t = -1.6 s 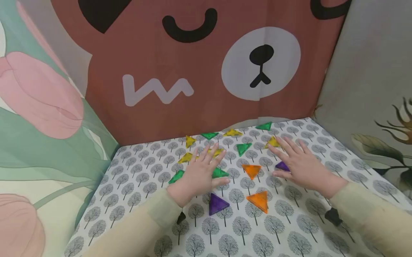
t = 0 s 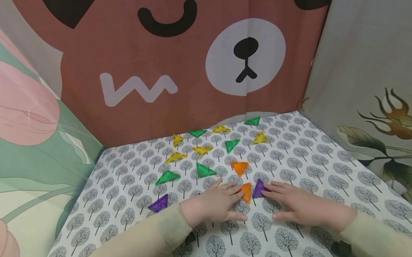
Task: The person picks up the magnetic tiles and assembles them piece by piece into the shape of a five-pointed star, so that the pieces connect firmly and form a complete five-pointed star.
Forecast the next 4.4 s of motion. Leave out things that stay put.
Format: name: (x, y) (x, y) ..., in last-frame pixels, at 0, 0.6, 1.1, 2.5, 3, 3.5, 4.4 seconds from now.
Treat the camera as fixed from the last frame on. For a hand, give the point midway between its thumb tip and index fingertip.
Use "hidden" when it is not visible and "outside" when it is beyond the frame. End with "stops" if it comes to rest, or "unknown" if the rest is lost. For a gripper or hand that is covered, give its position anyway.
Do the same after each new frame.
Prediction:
orange triangular tile: (247, 193) (247, 193) (247, 193) hidden hidden (247, 192) (256, 196)
orange triangular tile: (240, 168) (240, 168) (240, 168) (263, 181) (265, 186) (268, 185) (252, 174)
right hand: (269, 205) (266, 208) (259, 184) (277, 186) (276, 189) (269, 208) (265, 189)

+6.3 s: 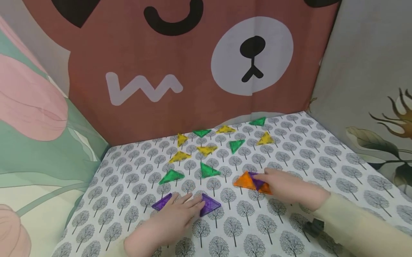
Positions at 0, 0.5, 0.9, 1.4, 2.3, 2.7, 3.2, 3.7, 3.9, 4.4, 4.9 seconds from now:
purple triangular tile: (209, 204) (215, 202) (229, 200) (243, 197) (243, 193) stops
purple triangular tile: (162, 203) (162, 203) (162, 203) (162, 203) (162, 203) (165, 204) (165, 204) (198, 208) (218, 215) (256, 219) (274, 206)
left hand: (203, 212) (213, 218) (232, 218) (248, 215) (219, 201) (169, 219) (168, 220) (201, 226) (219, 235) (257, 241) (276, 228)
right hand: (262, 183) (269, 188) (269, 189) unknown

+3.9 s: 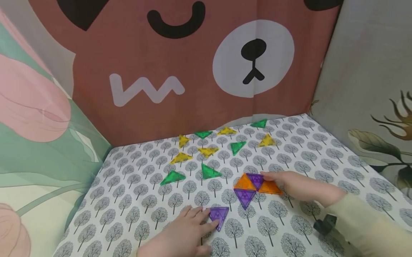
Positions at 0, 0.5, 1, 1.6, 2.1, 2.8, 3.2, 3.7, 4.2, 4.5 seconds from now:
purple triangular tile: (219, 216) (257, 220) (275, 206) (274, 199) (263, 181) stops
green triangular tile: (173, 177) (173, 177) (173, 177) (173, 177) (173, 177) (173, 177) (176, 176) (177, 176) (180, 177) (182, 178)
green triangular tile: (209, 172) (209, 172) (209, 172) (209, 172) (209, 172) (209, 172) (206, 172) (205, 170) (202, 172) (198, 177)
left hand: (219, 236) (258, 243) (277, 229) (278, 221) (262, 209) (185, 186) (170, 177) (174, 178) (177, 182) (180, 181)
right hand: (274, 178) (273, 179) (273, 179) (272, 179) (268, 176) (252, 167) (213, 175) (208, 178) (208, 181) (205, 184)

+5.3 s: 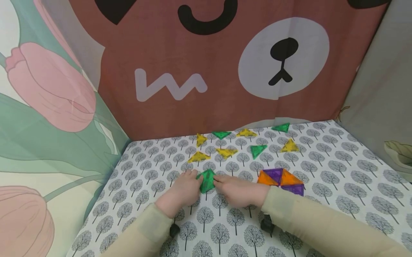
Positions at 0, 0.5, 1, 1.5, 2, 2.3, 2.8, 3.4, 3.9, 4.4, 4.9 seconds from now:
yellow triangular tile: (199, 157) (199, 157) (199, 157) (203, 156) (204, 156) stops
yellow triangular tile: (226, 153) (226, 153) (226, 153) (224, 153) (224, 153) (223, 152) (222, 154) (213, 158) stops
left hand: (203, 182) (204, 183) (199, 178) (197, 159) (199, 159) (201, 159) (204, 160) (206, 158) (206, 160) stops
right hand: (221, 189) (221, 189) (229, 172) (240, 155) (235, 157) (229, 157) (227, 160) (220, 162) (221, 160) (222, 161) (230, 156)

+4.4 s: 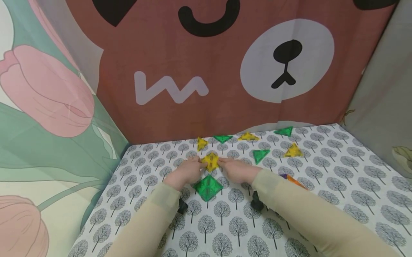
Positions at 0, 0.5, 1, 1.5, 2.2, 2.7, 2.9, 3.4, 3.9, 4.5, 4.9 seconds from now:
green triangular tile: (260, 154) (260, 154) (260, 154) (264, 156) (258, 154) (256, 156) (255, 157) (252, 161) (248, 162) stops
yellow triangular tile: (293, 151) (293, 151) (291, 151) (290, 151) (271, 156) (264, 158) (262, 159) (260, 163) (261, 166) hidden hidden
left hand: (208, 166) (208, 167) (226, 156) (260, 158) (256, 159) (254, 161) (252, 162) (251, 167) (209, 147) (208, 148) (205, 152)
right hand: (224, 166) (232, 161) unknown

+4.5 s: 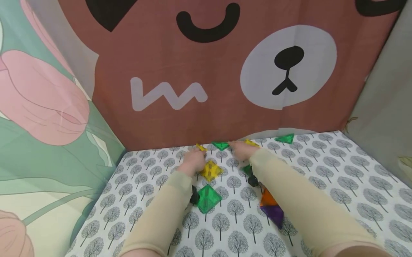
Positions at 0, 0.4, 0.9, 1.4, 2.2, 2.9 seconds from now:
yellow triangular tile: (201, 148) (200, 149) (203, 151) (204, 153) (209, 150) (212, 150)
left hand: (207, 155) (204, 160) (200, 164) (202, 155) (208, 159) (210, 161)
right hand: (233, 148) (224, 151) (228, 154) stops

